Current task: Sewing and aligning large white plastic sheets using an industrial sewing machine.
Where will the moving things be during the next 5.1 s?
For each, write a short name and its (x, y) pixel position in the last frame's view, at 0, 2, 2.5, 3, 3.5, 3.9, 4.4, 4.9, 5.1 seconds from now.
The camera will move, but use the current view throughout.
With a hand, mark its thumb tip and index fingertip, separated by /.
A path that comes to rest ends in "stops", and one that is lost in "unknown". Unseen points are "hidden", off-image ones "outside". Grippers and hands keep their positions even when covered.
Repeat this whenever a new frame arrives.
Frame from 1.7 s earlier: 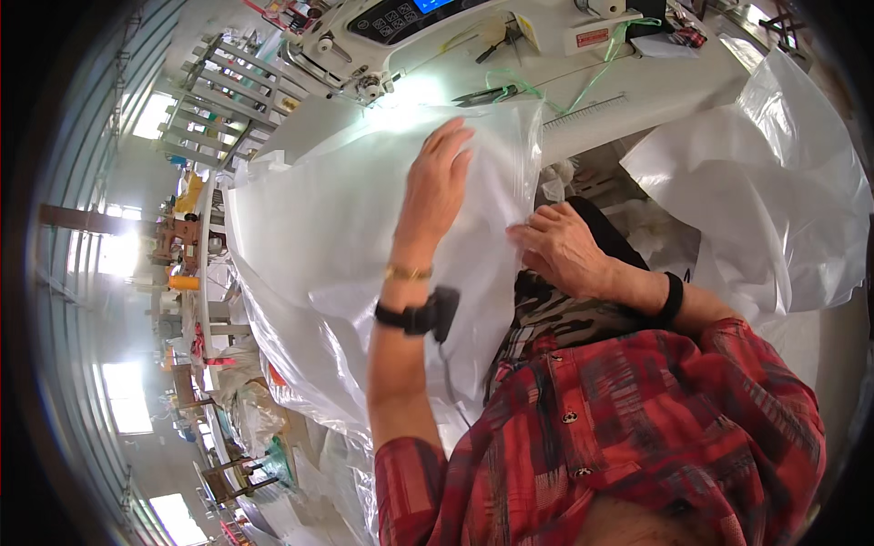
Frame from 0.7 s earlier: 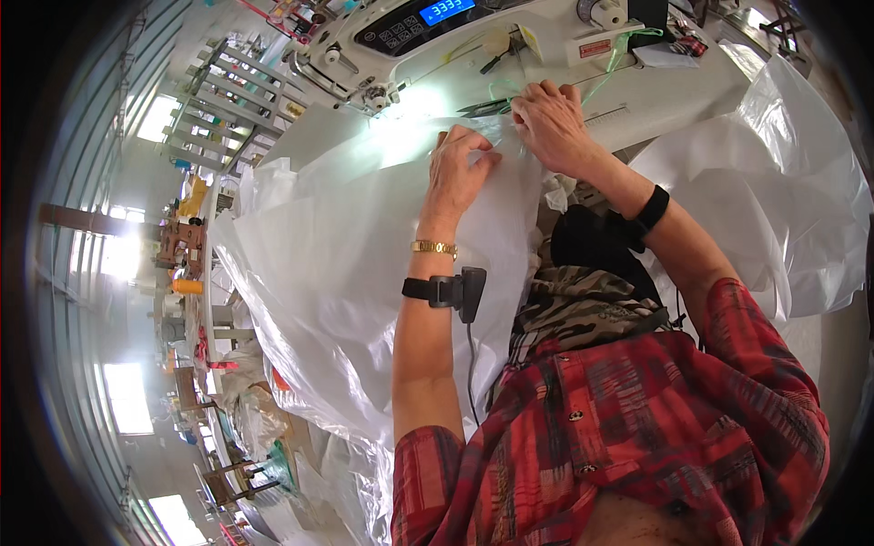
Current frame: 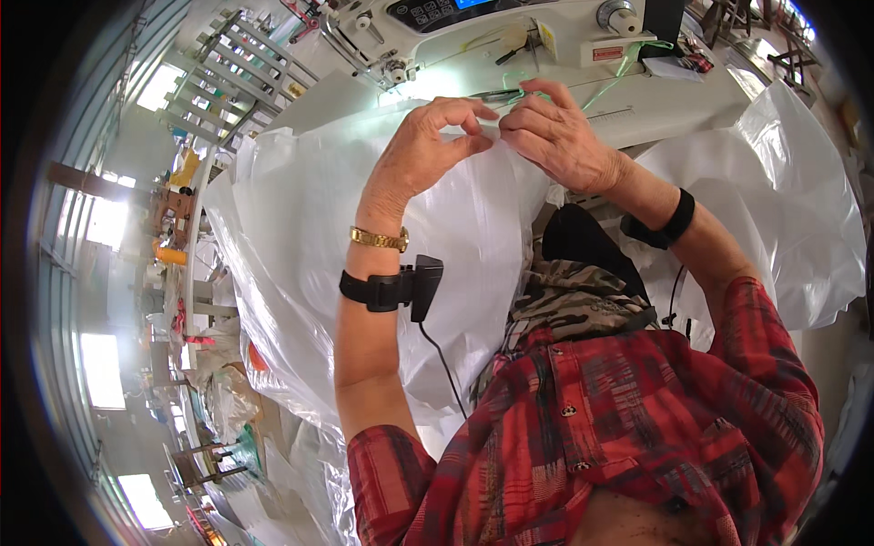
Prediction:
large white woven plastic bag with clear liner: (362, 253) (383, 255) (352, 241) (353, 238) (360, 241) (360, 249) (413, 227) (421, 242) (412, 252)
left hand: (488, 144)/(472, 137) (410, 78)/(406, 85) (452, 103)/(446, 118) (455, 104)/(449, 121) (472, 104)/(469, 102) (482, 103)/(485, 85) (479, 66)/(471, 63) (432, 46)/(424, 51) (375, 36)/(368, 43)
right hand: (518, 148)/(512, 136) (491, 190)/(492, 221) (470, 138)/(471, 155) (485, 140)/(481, 132) (502, 117)/(508, 109) (503, 111)/(501, 103) (505, 65)/(514, 63) (445, 41)/(454, 69) (445, 168)/(462, 177)

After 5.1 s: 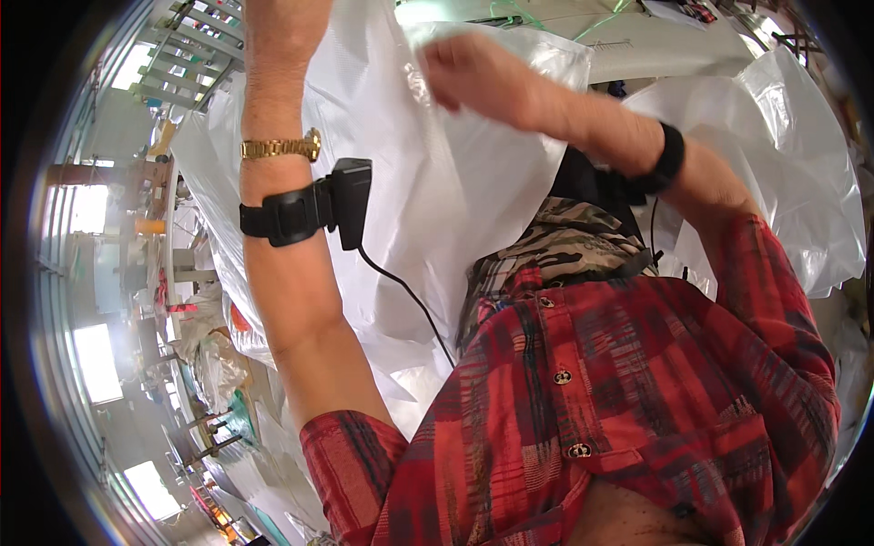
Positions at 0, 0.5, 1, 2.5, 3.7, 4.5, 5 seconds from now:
large white woven plastic bag with clear liner: (386, 177) (384, 177) (386, 170) (361, 178) (367, 144) (337, 168) (337, 189)
left hand: outside outside outside (452, 196)/(439, 208) (506, 95)/(504, 80) (493, 89)/(476, 78) (485, 75)/(469, 72)
right hand: (424, 86)/(443, 97) (577, 220)/(591, 215) (485, 107)/(485, 100) (708, 60)/(699, 84) (557, 76)/(558, 69) (513, 65)/(517, 56) (518, 73)/(514, 66)

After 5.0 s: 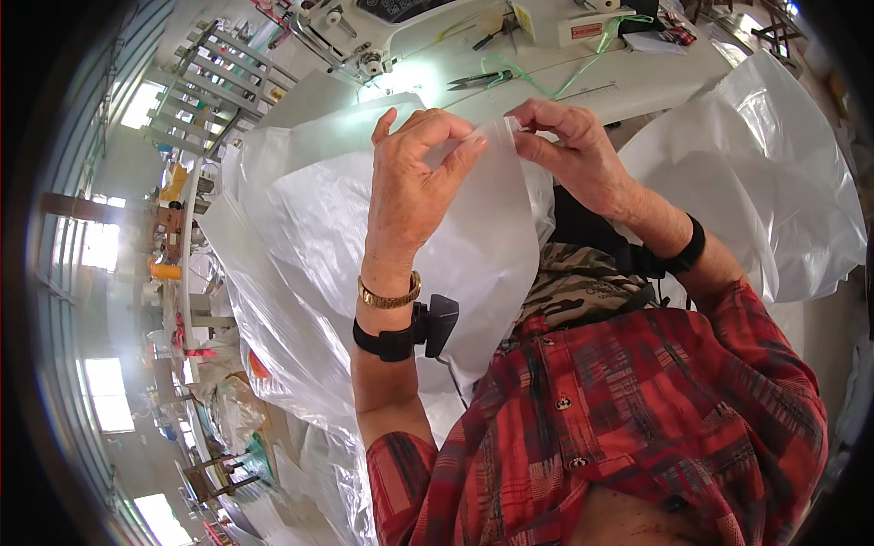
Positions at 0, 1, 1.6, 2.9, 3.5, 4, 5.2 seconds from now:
large white woven plastic bag with clear liner: (355, 259) (376, 247) (383, 252) (354, 257) (345, 264) (344, 252) (364, 249)
left hand: (480, 144)/(466, 142) (420, 136)/(389, 142) (490, 107)/(456, 105) (450, 126)/(447, 151) (454, 124)/(444, 162) (441, 101)/(433, 121) (406, 92)/(389, 112)
right hand: (510, 140)/(506, 133) (518, 113)/(543, 127) (514, 102)/(522, 100) (477, 163)/(478, 152) (490, 183)/(470, 131) (498, 171)/(497, 155) (430, 150)/(421, 109)

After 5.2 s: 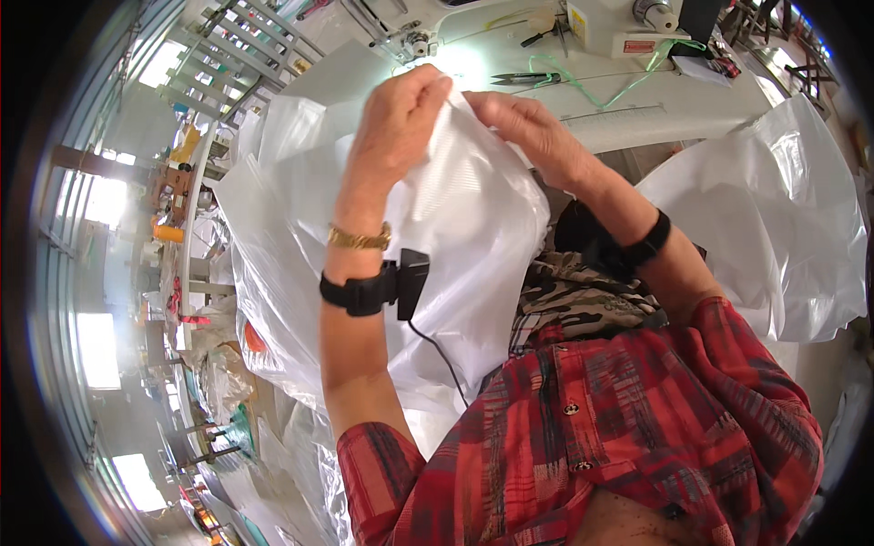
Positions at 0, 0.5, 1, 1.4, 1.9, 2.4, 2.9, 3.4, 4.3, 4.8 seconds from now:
large white woven plastic bag with clear liner: (389, 239) (357, 225) (344, 222) (348, 228) (336, 241) (344, 241) (348, 237) (343, 219) stops
left hand: (457, 80)/(434, 99) (401, 91)/(387, 103) (442, 98)/(429, 101) (441, 98)/(430, 100) (421, 112)/(399, 116) (450, 122)/(438, 106) (448, 124)/(435, 103) (441, 120)/(434, 106) (435, 114)/(427, 101) (435, 121)/(431, 112)
right hand: (471, 144)/(464, 99) (451, 159)/(445, 150) (462, 107)/(455, 101) (456, 111)/(450, 107) (460, 114)/(452, 104) (451, 109)/(453, 103) (446, 108)/(447, 100) (448, 105)/(450, 102) (434, 64)/(439, 65) (432, 63)/(440, 62)

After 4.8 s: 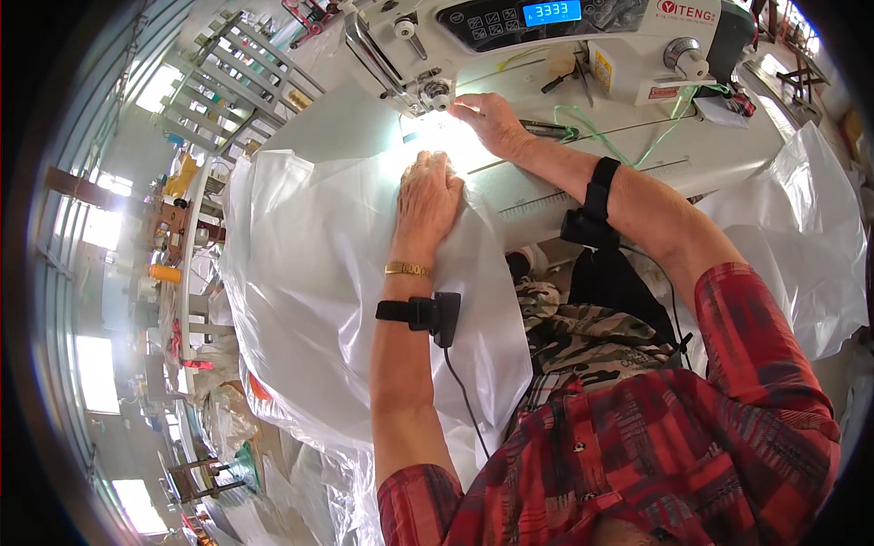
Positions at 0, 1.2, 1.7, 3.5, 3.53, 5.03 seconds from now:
large white woven plastic bag with clear liner: (355, 287) (358, 291) (386, 300) (413, 340) (413, 341) (408, 365)
left hand: (449, 176)/(444, 165) (441, 159)/(425, 144) (390, 235)/(360, 208) (526, 364)/(505, 345) (520, 366)/(501, 349) (484, 382)/(479, 385)
right hand: (444, 110)/(450, 106) (441, 123)/(452, 114) (509, 303)/(503, 308) (577, 306)/(590, 291) (572, 307)/(584, 291) (516, 408)/(523, 408)

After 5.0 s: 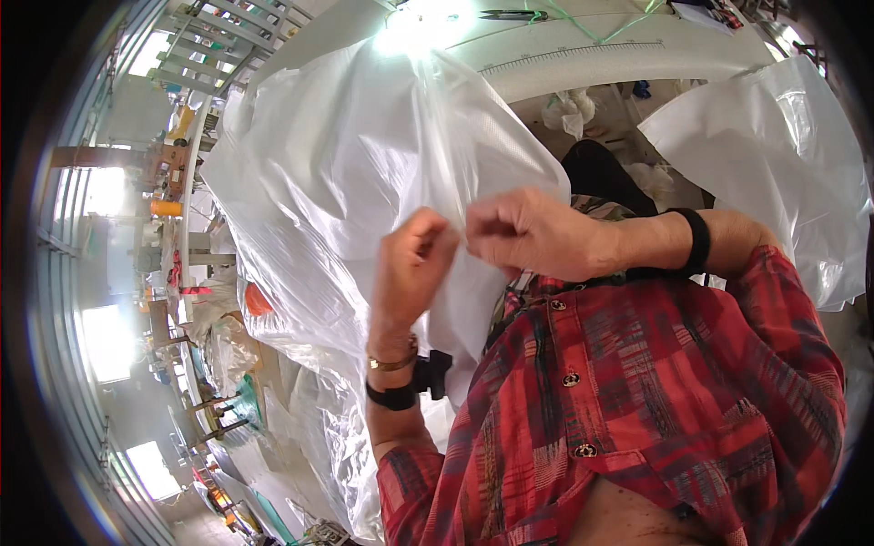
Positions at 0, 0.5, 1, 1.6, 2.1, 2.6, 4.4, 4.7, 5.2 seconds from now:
large white woven plastic bag with clear liner: (369, 205) (371, 202) (373, 205) (363, 194) (364, 209) (349, 214) (337, 208) (341, 217) (346, 220)
left hand: (449, 234)/(444, 238) (464, 241)/(468, 245) (449, 229)/(452, 238) (408, 235)/(406, 245) (462, 241)/(455, 252) (480, 236)/(476, 241) (486, 244)/(476, 253) (498, 229)/(491, 240) (521, 239)/(516, 242)
right hand: (476, 249)/(485, 255) (486, 292)/(494, 278) (483, 302)/(486, 289) (400, 240)/(395, 237) (530, 164)/(531, 149) (504, 245)/(514, 237) (430, 48)/(437, 45) (437, 38)/(433, 36) (461, 65)/(454, 58)

